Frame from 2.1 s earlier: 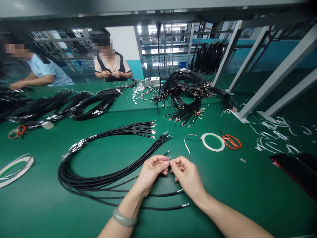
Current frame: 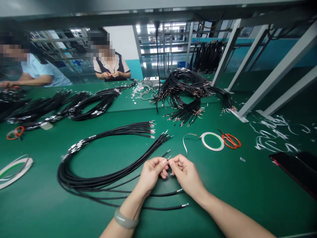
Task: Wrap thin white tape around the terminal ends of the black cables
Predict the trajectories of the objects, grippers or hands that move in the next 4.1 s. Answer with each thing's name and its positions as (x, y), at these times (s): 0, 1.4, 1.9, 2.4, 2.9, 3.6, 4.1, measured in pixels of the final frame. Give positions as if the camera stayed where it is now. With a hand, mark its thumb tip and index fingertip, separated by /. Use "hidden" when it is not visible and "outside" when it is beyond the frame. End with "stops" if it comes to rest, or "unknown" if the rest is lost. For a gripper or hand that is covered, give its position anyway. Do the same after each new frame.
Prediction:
thin white tape strip: (171, 172) (172, 170) (172, 171) (172, 171) (171, 171) (178, 152) (177, 152)
left hand: (170, 160)/(169, 167) (169, 162)/(168, 165) (168, 161)/(169, 165) (167, 161)/(168, 165) (167, 161)/(168, 167) (172, 165)/(171, 164) (172, 166)/(173, 168)
right hand: (170, 161)/(170, 167) (171, 160)/(169, 162) (170, 160)/(167, 162) (170, 160)/(168, 163) (168, 160)/(166, 162) (179, 151)/(177, 145) (172, 157)/(176, 144)

